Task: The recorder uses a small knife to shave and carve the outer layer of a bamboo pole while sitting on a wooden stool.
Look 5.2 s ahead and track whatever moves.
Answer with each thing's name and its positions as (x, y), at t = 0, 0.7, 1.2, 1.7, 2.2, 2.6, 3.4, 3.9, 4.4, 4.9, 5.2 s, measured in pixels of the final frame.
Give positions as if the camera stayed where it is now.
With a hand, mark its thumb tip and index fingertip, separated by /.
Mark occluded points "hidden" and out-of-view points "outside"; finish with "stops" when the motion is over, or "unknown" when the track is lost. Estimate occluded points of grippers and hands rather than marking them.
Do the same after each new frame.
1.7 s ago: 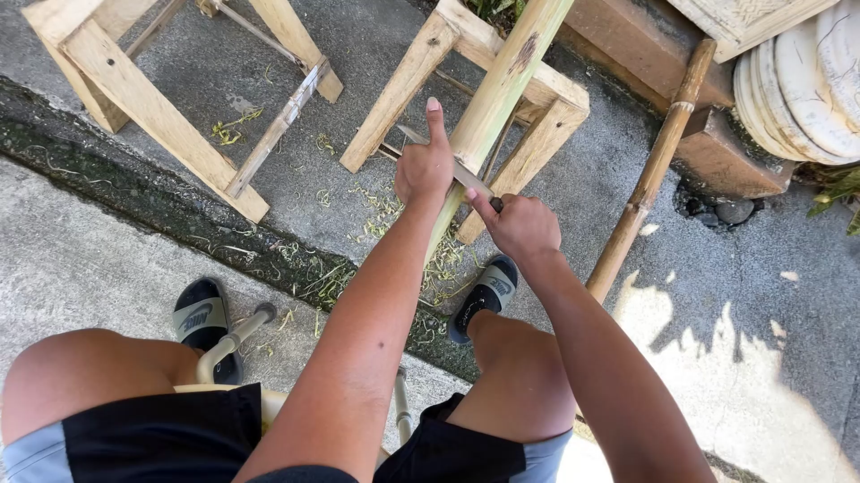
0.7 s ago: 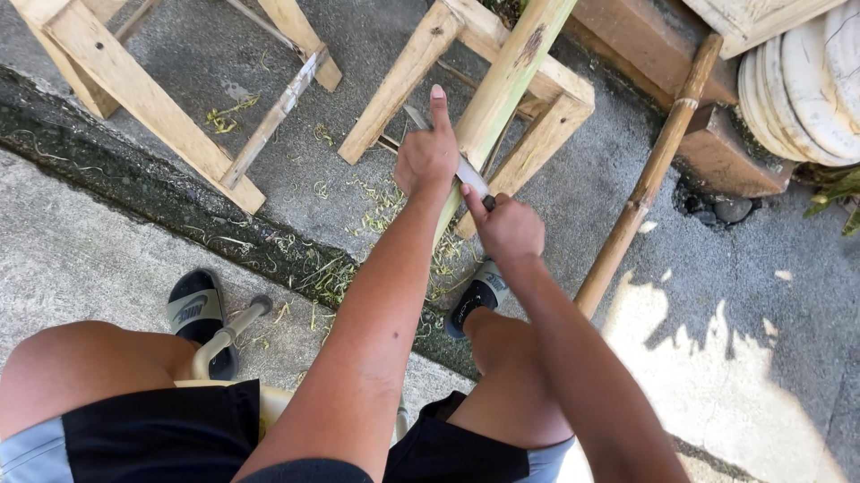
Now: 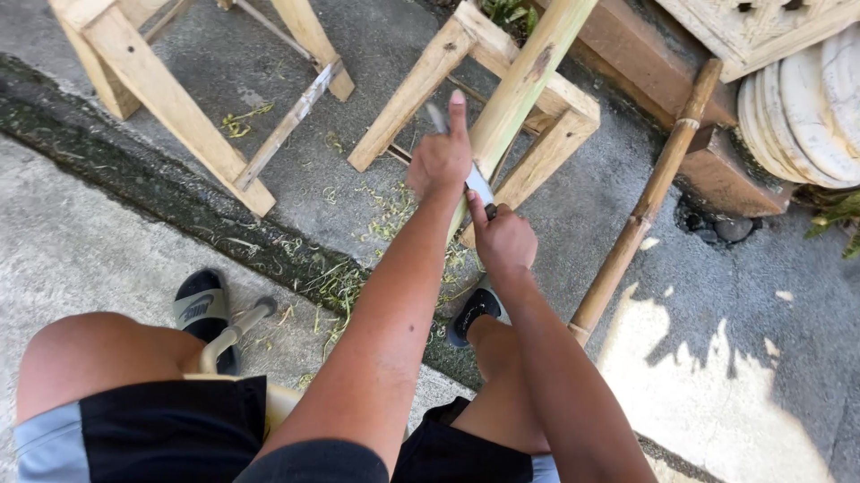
left hand: (455, 102)/(456, 160) (445, 114)/(449, 171) (449, 118)/(449, 177) (448, 112)/(456, 174) (447, 117)/(449, 172) (453, 120)/(445, 172) (450, 154)/(456, 209) (440, 118)/(458, 165) (446, 118)/(468, 171) (451, 113)/(468, 167) (451, 116)/(469, 175)
right hand: (470, 195)/(493, 224) (477, 192)/(521, 234) (481, 196)/(521, 231) (473, 193)/(506, 222) (472, 193)/(512, 235) (475, 193)/(513, 232) (483, 196)/(532, 239) (477, 187)/(534, 229) (475, 192)/(523, 235) (475, 197)/(510, 229) (475, 185)/(528, 227)

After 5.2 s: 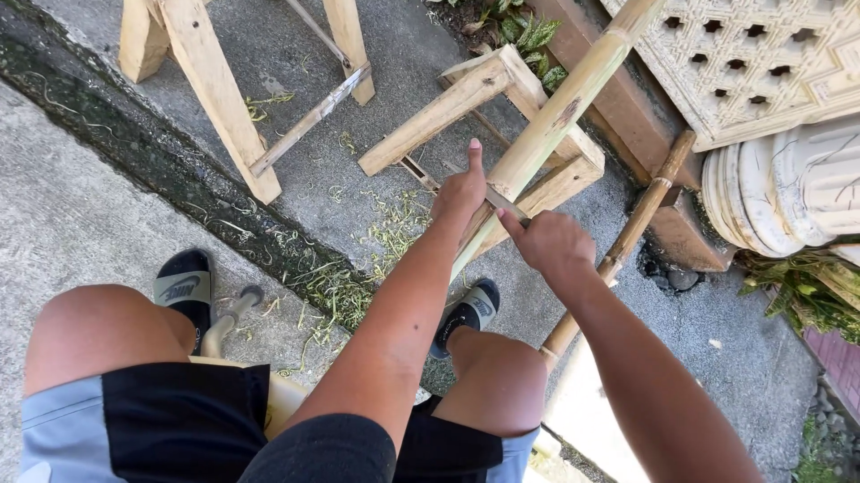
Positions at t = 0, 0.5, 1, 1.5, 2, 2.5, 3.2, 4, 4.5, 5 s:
knife with a dark handle: (505, 205) (504, 202) (495, 208) (499, 208) (539, 222) (560, 220) (575, 210) (495, 212) (446, 241) (462, 281)
left hand: (475, 144)/(478, 200) (475, 139)/(475, 198) (472, 139)/(475, 194) (484, 149)/(474, 205) (486, 184)/(472, 190) (491, 184)/(483, 184) (499, 231)/(514, 209) (440, 245)/(412, 263) (454, 211)/(443, 236) (480, 257)/(456, 268)
right hand: (498, 211)/(538, 256) (497, 208)/(529, 245) (489, 213)/(508, 252) (490, 215)/(525, 254) (557, 222)/(519, 249) (574, 224)/(535, 249) (580, 218)/(545, 244) (479, 243)/(491, 240) (421, 316)/(443, 280) (499, 266)/(481, 263)

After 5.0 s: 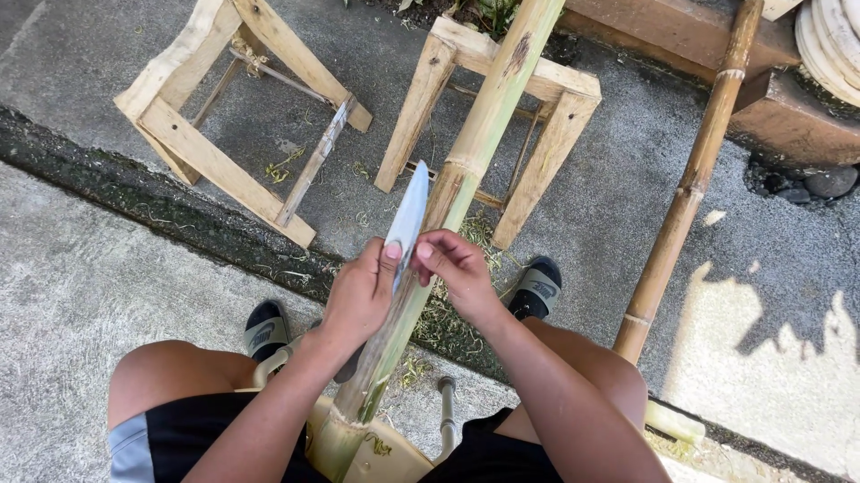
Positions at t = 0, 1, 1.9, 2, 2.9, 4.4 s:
knife with a dark handle: (390, 272) (393, 289) (392, 292) (391, 292) (387, 289) (454, 147)
left hand: (390, 246)/(390, 261) (397, 256)/(414, 280) (398, 258)/(413, 281) (395, 258)/(410, 281) (391, 256)/(405, 277) (505, 131)/(468, 150)
right hand: (423, 248)/(413, 250) (419, 245)/(409, 256) (421, 237)/(409, 245) (421, 238)/(407, 245) (427, 231)/(411, 245) (512, 130)/(513, 162)

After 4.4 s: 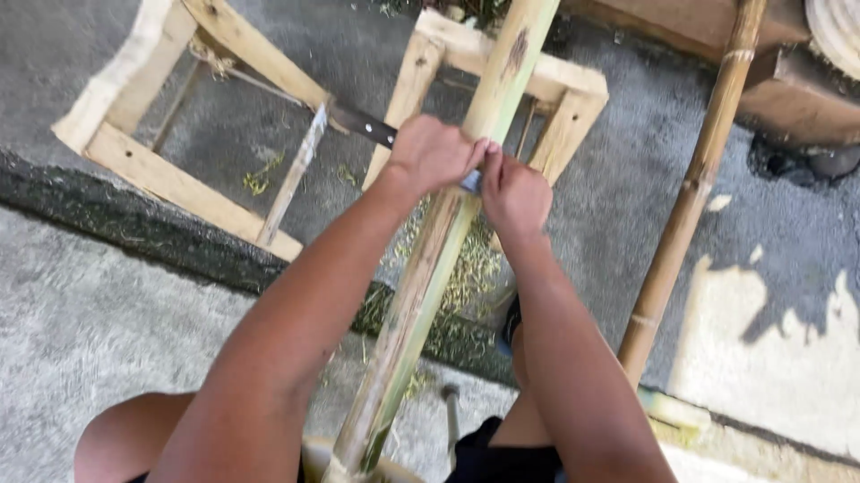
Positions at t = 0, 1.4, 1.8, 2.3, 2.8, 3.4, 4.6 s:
knife with a dark handle: (427, 150) (421, 159) (406, 185) (386, 238) (321, 350) (379, 218) (398, 166)
left hand: (484, 128)/(444, 151) (475, 151)/(436, 186) (462, 177)/(420, 211) (439, 237)/(397, 268) (368, 341)/(340, 359) (427, 206)/(392, 229) (442, 161)/(409, 188)
right hand: (492, 128)/(497, 162) (493, 159)/(492, 193) (479, 188)/(478, 217) (456, 245)/(458, 272) (386, 344)/(393, 367) (442, 207)/(451, 235) (460, 163)/(459, 192)

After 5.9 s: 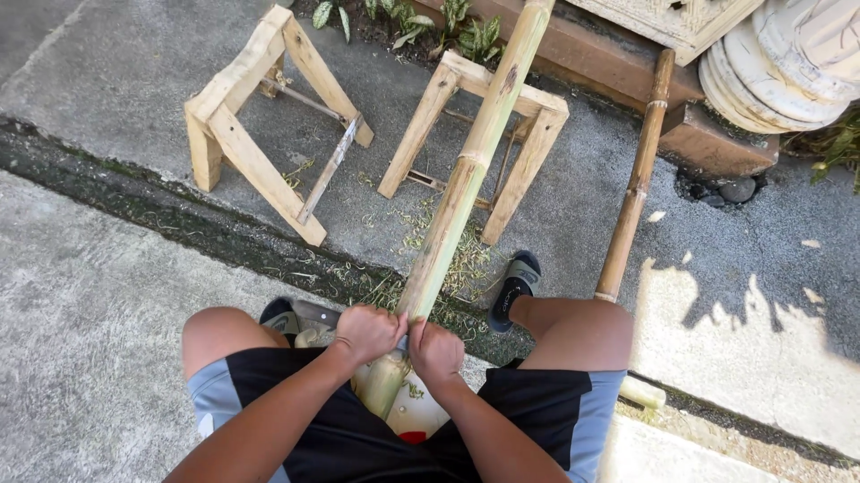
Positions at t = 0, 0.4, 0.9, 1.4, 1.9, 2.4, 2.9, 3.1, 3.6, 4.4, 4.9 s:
knife with a dark handle: (365, 330) (426, 217) (445, 174) (437, 209) (448, 177) (450, 175) (456, 168) (454, 171) (452, 177) (368, 308) (402, 238)
left hand: (407, 318)/(383, 336) (460, 215)/(439, 221) (482, 170)/(452, 193) (474, 204)/(445, 224) (486, 175)/(455, 194) (487, 171)/(458, 192) (492, 168)/(460, 183) (492, 168)/(463, 188) (489, 175)/(458, 196) (403, 309)/(383, 310) (429, 235)/(410, 242)
right hand: (419, 319)/(420, 340) (474, 211)/(473, 235) (492, 176)/(488, 201) (485, 205)/(483, 227) (496, 178)/(492, 201) (496, 177)/(493, 204) (504, 176)/(496, 204) (501, 173)/(496, 195) (498, 181)/(491, 206) (414, 310)/(416, 333) (446, 228)/(450, 256)

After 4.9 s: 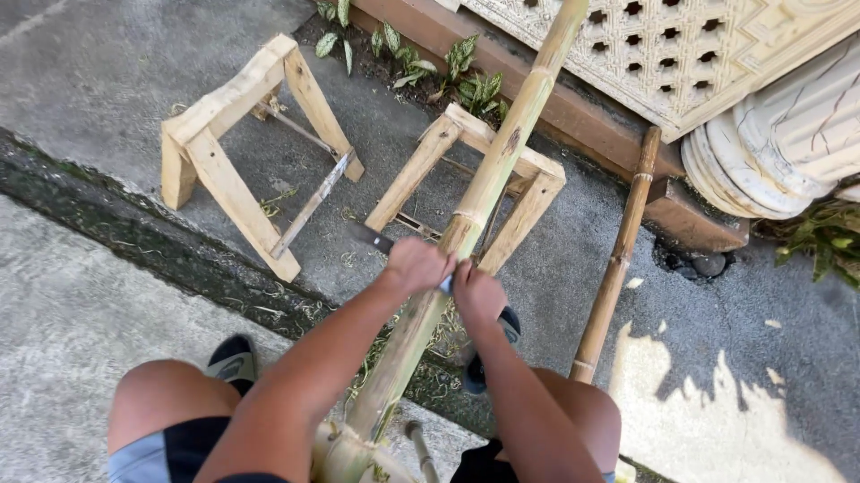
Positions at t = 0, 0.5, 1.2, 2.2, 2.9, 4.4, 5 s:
knife with a dark handle: (417, 263) (442, 201) (449, 197) (448, 201) (451, 206) (437, 232) (407, 284)
left hand: (446, 263)/(425, 267) (482, 198)/(445, 218) (482, 191)/(449, 215) (481, 194)/(449, 216) (483, 197)/(451, 219) (467, 227)/(435, 252) (442, 280)/(410, 305)
right hand: (464, 258)/(463, 286) (494, 200)/(489, 230) (501, 199)/(496, 228) (497, 201)/(496, 229) (497, 207)/(493, 233) (482, 239)/(480, 266) (455, 288)/(455, 313)

